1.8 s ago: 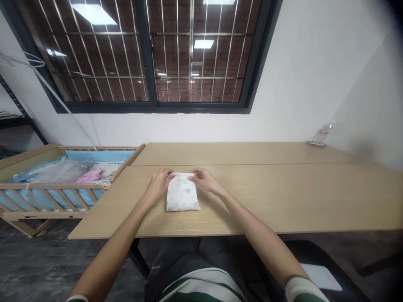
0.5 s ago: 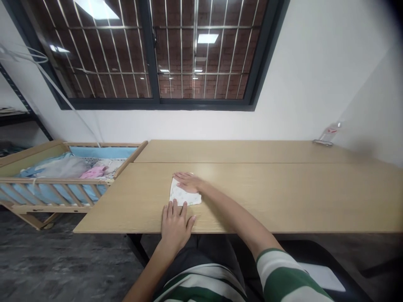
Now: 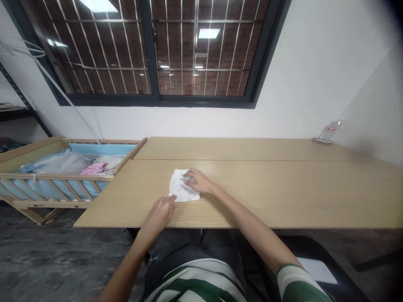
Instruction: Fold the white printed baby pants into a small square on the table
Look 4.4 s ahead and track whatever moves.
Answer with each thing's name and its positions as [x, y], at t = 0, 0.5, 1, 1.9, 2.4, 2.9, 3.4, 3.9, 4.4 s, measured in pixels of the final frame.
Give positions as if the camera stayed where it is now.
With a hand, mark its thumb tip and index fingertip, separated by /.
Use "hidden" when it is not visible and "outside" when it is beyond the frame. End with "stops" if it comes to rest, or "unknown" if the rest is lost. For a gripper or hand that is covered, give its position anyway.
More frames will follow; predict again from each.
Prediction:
white printed baby pants: [184, 186] [186, 190] [187, 186] [186, 184] [189, 186] [190, 178] [190, 188] stops
left hand: [174, 204]/[178, 199] [174, 198]/[176, 198] [177, 185]/[176, 187] [190, 188]/[182, 177] [189, 196]/[184, 180] [182, 180]/[181, 180] [186, 193]/[180, 187] [204, 209]/[195, 196] [206, 212]/[195, 200]
right hand: [184, 182]/[182, 176] [194, 207]/[188, 197] [196, 182]/[198, 186] [188, 190]/[189, 178] [192, 198]/[192, 179] [198, 176]/[197, 170] [191, 176]/[195, 170] [182, 188]/[176, 179] [184, 199]/[176, 192]

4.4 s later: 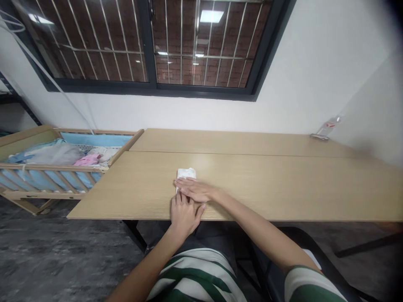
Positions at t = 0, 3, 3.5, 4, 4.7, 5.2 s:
white printed baby pants: [186, 181] [126, 251] [94, 255] [157, 195] [189, 196] [191, 189]
right hand: [181, 192]/[173, 184] [138, 250]/[138, 233] [132, 253]/[120, 247] [199, 166]/[193, 157] [208, 169]/[204, 168] [208, 164]/[202, 163]

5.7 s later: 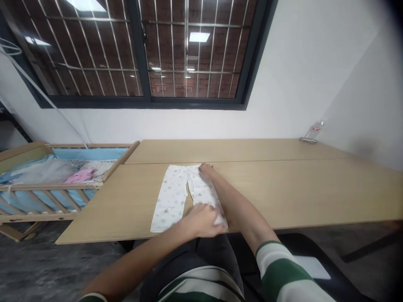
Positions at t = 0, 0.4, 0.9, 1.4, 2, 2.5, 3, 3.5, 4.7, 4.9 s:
white printed baby pants: [188, 195] [187, 196] [178, 195] [174, 200] [172, 198] [172, 198] [172, 198] [173, 197] [179, 189] [179, 191]
left hand: [223, 219]/[213, 213] [225, 224]/[221, 225] [187, 209]/[187, 223] [158, 220]/[155, 236] [175, 236]/[167, 218] [177, 244]/[176, 225] [177, 244]/[176, 225] [159, 236]/[164, 228] [173, 170]/[174, 171] [176, 175]/[173, 171]
right hand: [203, 172]/[199, 171] [202, 167]/[202, 169] [187, 156]/[189, 155] [170, 166]/[171, 162] [156, 193]/[152, 179] [164, 206]/[158, 194] [171, 176]/[171, 168] [174, 228]/[170, 216] [186, 173]/[187, 170] [186, 175]/[187, 173]

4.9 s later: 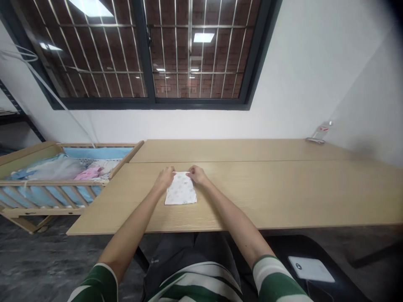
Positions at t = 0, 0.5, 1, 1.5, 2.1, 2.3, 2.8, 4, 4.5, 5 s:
white printed baby pants: [181, 189] [181, 189] [181, 189] [181, 189] [181, 188] [184, 192] [185, 185] [187, 185] [185, 184] [186, 178]
left hand: [178, 173]/[176, 169] [191, 214]/[183, 202] [192, 218]/[184, 203] [187, 214]/[182, 202] [172, 197]/[174, 199] [175, 207]/[176, 202] [175, 182]/[173, 185] [184, 191]/[177, 177] [181, 194]/[181, 181] [179, 182]/[176, 176]
right hand: [188, 174]/[189, 172] [170, 194]/[163, 184] [173, 192]/[167, 185] [175, 182]/[171, 173] [189, 213]/[184, 195] [192, 201]/[188, 199] [193, 180]/[195, 184] [191, 192]/[192, 177] [196, 194]/[190, 179] [193, 170]/[192, 162]

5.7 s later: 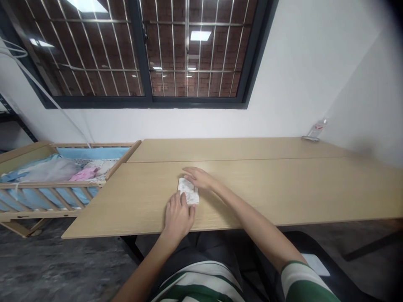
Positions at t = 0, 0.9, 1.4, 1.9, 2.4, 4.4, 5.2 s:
white printed baby pants: [188, 191] [187, 191] [188, 191] [151, 238] [119, 272] [163, 200] [187, 206]
left hand: [192, 203]/[186, 194] [202, 213]/[192, 198] [182, 187]/[172, 190] [152, 226]/[140, 235] unknown
right hand: [184, 178]/[181, 171] [186, 185]/[181, 177] [190, 176]/[189, 172] [160, 226]/[164, 217] [122, 263]/[129, 259] [202, 170]/[196, 161] [204, 174]/[201, 172]

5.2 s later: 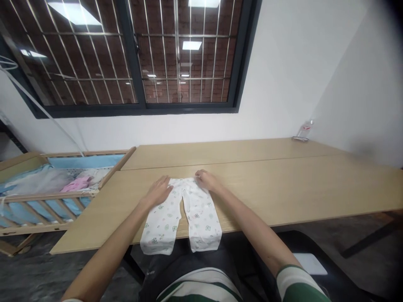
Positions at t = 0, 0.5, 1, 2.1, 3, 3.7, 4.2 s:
white printed baby pants: [183, 212] [184, 206] [183, 201] [168, 205] stops
left hand: [171, 185]/[170, 178] [173, 181]/[169, 175] [215, 213]/[206, 210] [160, 224]/[157, 240] [166, 244]/[160, 228] [167, 253]/[166, 232] [170, 249]/[167, 233]
right hand: [199, 178]/[196, 177] [198, 179]/[195, 179] [195, 167]/[197, 166] [171, 164]/[172, 161] [147, 203]/[141, 195] [158, 197]/[154, 188] [164, 181]/[163, 173]

